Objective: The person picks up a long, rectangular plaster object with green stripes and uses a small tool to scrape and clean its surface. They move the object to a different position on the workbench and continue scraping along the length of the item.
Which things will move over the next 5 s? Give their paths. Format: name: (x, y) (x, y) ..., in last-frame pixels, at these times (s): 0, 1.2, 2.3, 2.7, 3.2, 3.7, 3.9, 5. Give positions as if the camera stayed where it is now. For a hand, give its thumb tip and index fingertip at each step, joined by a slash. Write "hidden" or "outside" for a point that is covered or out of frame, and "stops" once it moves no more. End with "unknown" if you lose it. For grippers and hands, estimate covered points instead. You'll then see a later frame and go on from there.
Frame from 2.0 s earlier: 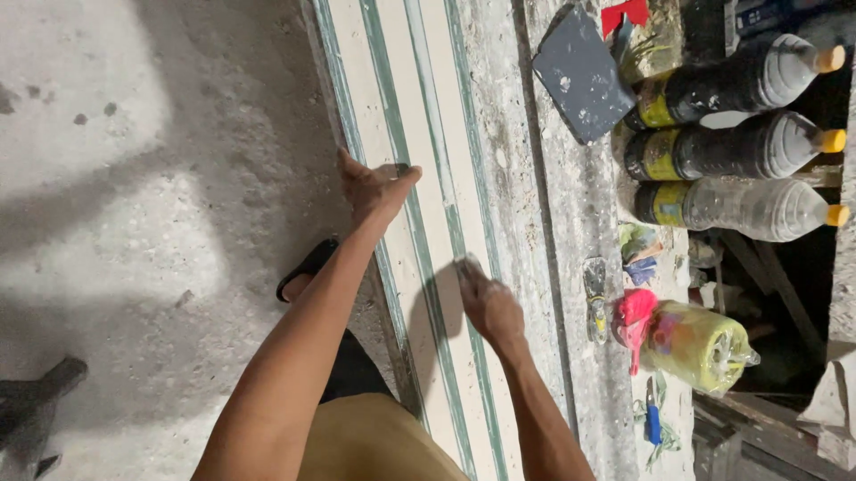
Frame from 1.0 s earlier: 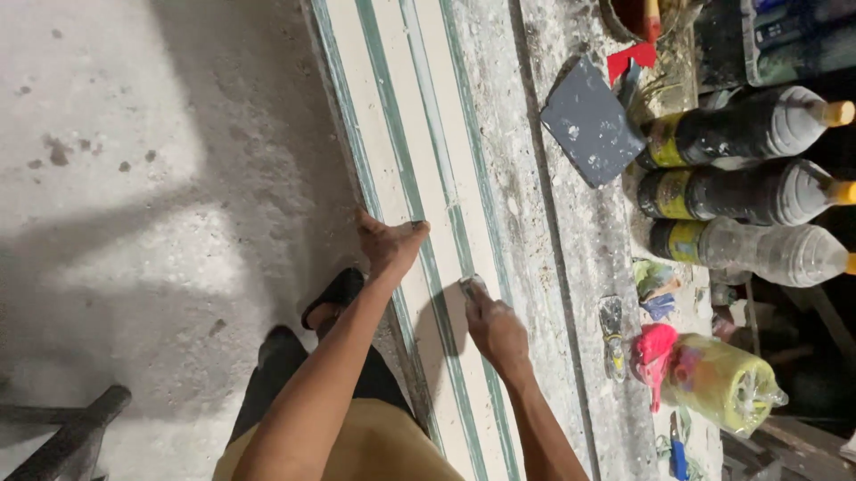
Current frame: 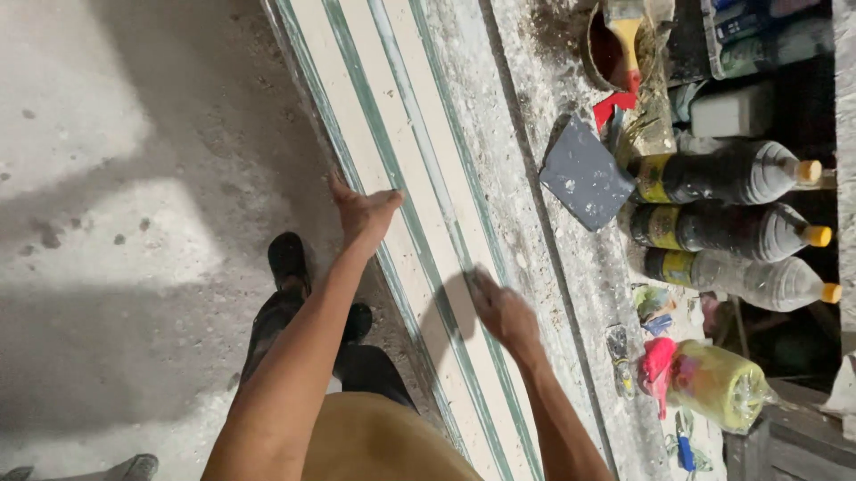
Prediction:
small red-handled scraper: (477, 281) (454, 279) (434, 196) (436, 210) (436, 207) (442, 211) (450, 255) (448, 213)
left hand: (398, 195)/(333, 177) (403, 211)/(342, 194) (401, 222)/(335, 206) (401, 218)/(338, 202) (404, 226)/(341, 208) (412, 230)/(352, 209) (408, 227)/(349, 209) (418, 237)/(359, 220)
right hand: (468, 293)/(471, 277) (444, 294)/(449, 277) (431, 218)/(434, 203) (431, 222)/(433, 211) (426, 225)/(431, 211) (428, 230)/(437, 218) (437, 265)/(445, 254) (436, 219)/(441, 210)

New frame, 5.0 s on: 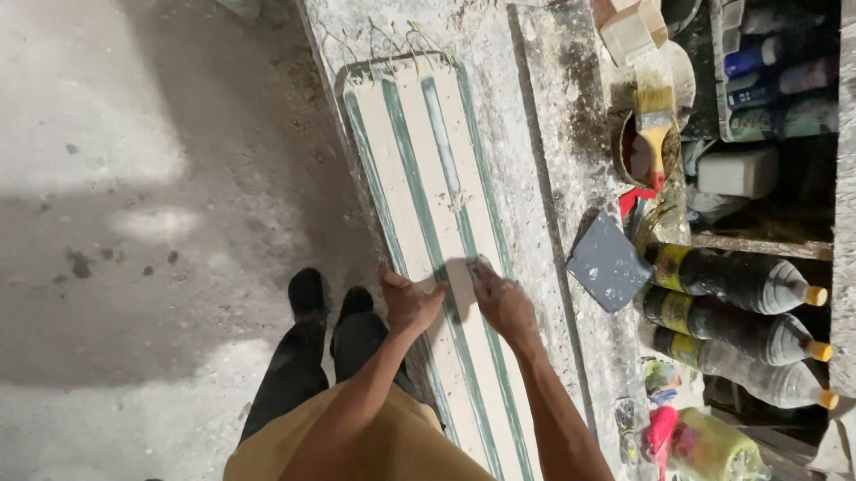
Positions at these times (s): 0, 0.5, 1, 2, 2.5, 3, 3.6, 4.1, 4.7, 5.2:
small red-handled scraper: (477, 269) (480, 265) (481, 255) (477, 215) (471, 200) (467, 193) (454, 148) (466, 138) (472, 139) (474, 144)
left hand: (442, 282)/(383, 267) (444, 268)/(386, 258) (432, 282)/(390, 270) (435, 187)/(419, 116) (437, 185)/(421, 115) (437, 191)/(423, 120) (442, 195)/(425, 125) (442, 198)/(428, 127) (451, 200)/(432, 135) (443, 159)/(433, 123)
right hand: (468, 278)/(469, 264) (468, 270)/(471, 257) (468, 262)/(473, 253) (462, 215)/(469, 211) (459, 205)/(463, 199) (457, 196)/(462, 192) (445, 154)/(450, 151) (456, 146)/(461, 146) (464, 147)/(468, 148) (467, 153)/(468, 147)

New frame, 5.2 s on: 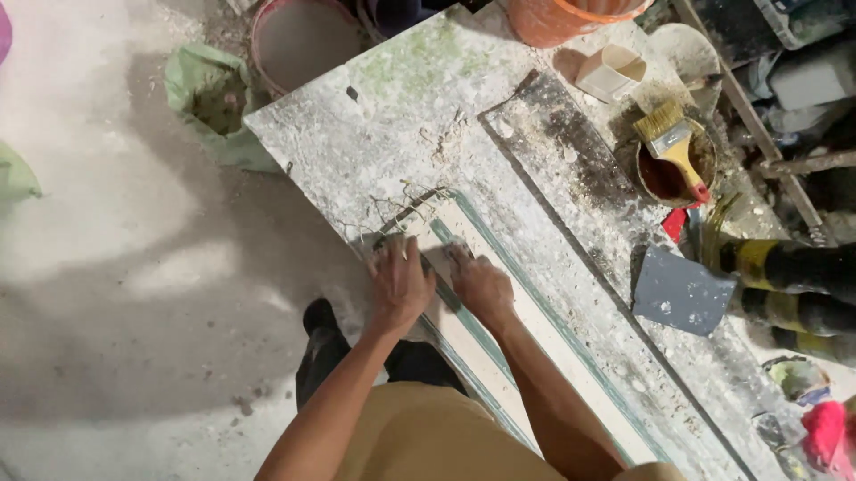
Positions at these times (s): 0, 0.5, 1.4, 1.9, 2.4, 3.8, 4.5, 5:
small red-handled scraper: (456, 253) (461, 253) (438, 231) (438, 233) (463, 249) (421, 190) (439, 176) (442, 174)
left hand: (435, 268)/(411, 237) (402, 225)/(406, 208) (398, 246)/(387, 248) (389, 277)/(388, 268) (400, 276)/(393, 272) (444, 193)/(429, 185) (466, 200)/(450, 191) (463, 203)/(451, 200)
right hand: (452, 270)/(453, 253) (452, 264)/(454, 245) (431, 243)/(435, 229) (433, 247)/(432, 241) (457, 260)/(457, 266) (411, 178)/(424, 187) (425, 171)/(435, 174) (432, 177)/(439, 179)

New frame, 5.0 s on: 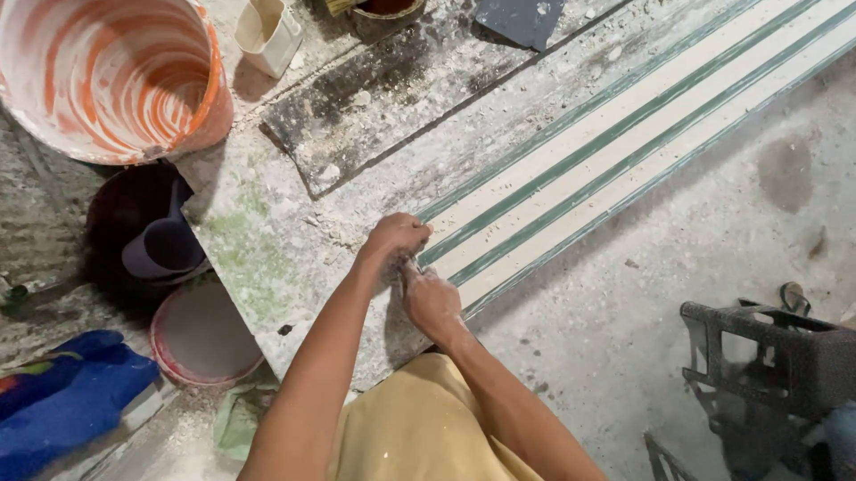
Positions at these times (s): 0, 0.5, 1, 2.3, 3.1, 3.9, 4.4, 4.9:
small red-handled scraper: (408, 270) (419, 281) (412, 273) (408, 270) (414, 284) (499, 368) (523, 345) (511, 342)
left hand: (429, 239)/(420, 247) (430, 242)/(421, 250) (431, 250)/(424, 252) (435, 240)/(418, 252) (398, 239)/(395, 257) (450, 338)/(437, 343) (470, 309)/(466, 300) (468, 305)/(464, 295)
right hand: (415, 286)/(409, 270) (416, 294)/(414, 274) (415, 289)/(410, 278) (406, 288)/(407, 278) (418, 298)/(411, 276) (480, 369)/(474, 347) (497, 347)/(481, 334) (485, 347)/(475, 339)

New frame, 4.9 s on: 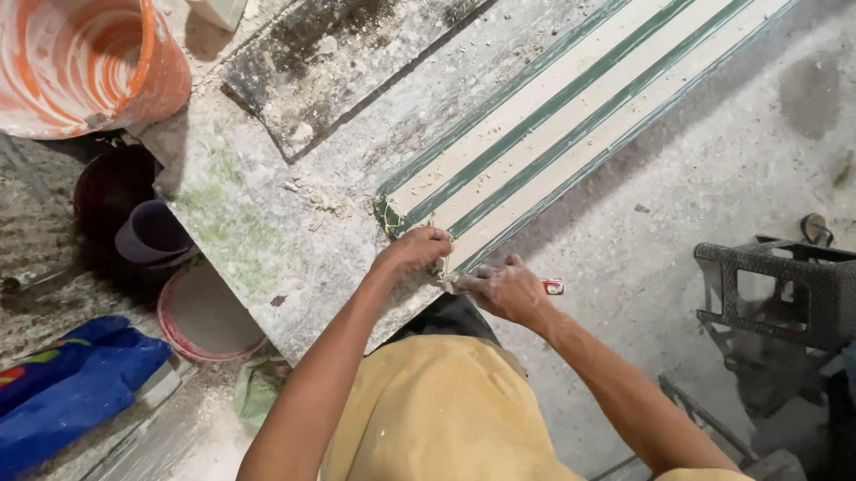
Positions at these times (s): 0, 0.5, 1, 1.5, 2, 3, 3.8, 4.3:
small red-handled scraper: (503, 285) (514, 285) (513, 282) (472, 310) (467, 315) (449, 290) (460, 317) (474, 276)
left hand: (454, 251)/(451, 241) (452, 250)/(448, 240) (452, 251)/(449, 240) (451, 252)/(449, 243) (456, 254)/(460, 249) (451, 248)/(454, 246) (448, 257)/(448, 232) (456, 320)/(450, 311)
right hand: (477, 293)/(466, 286) (481, 295)/(470, 285) (483, 292)/(471, 280) (447, 309)/(442, 289) (446, 310)/(447, 286) (435, 297)/(436, 272) (445, 319)/(447, 296) (455, 277)/(447, 253)

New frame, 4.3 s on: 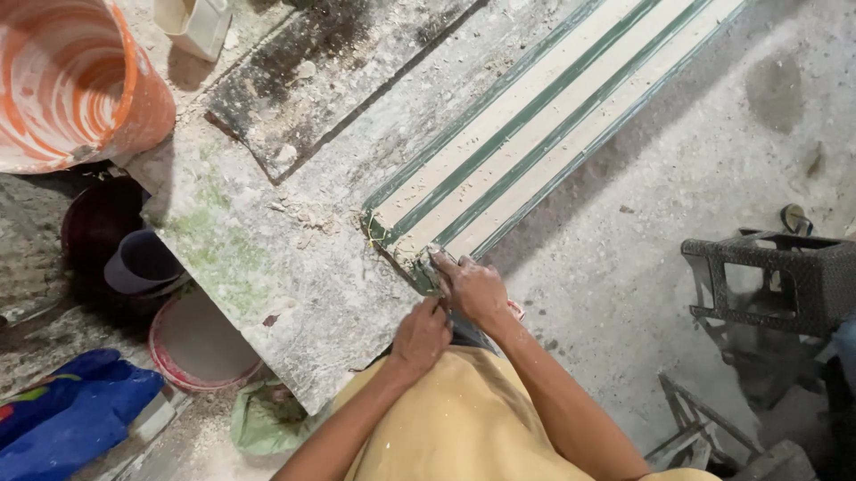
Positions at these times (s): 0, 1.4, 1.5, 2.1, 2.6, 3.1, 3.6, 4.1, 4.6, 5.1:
small red-handled scraper: (463, 278) (448, 294) (449, 306) (468, 303) (445, 293) (442, 296) (438, 297) (426, 278) (435, 293) (428, 286)
left hand: (449, 324)/(442, 315) (391, 260)/(399, 229) (391, 252)/(402, 230) (425, 232)/(424, 228) (428, 221)/(420, 225) (436, 229)/(420, 233) (439, 233)/(419, 233) stops
right hand: (444, 280)/(435, 257) (427, 288)/(425, 272) (426, 287)/(420, 272) (445, 294)/(443, 271) (428, 293)/(420, 269) (429, 296)/(421, 270) (428, 297)/(419, 273) (412, 288)/(414, 269) (421, 295)/(415, 273) (418, 293)/(412, 268)

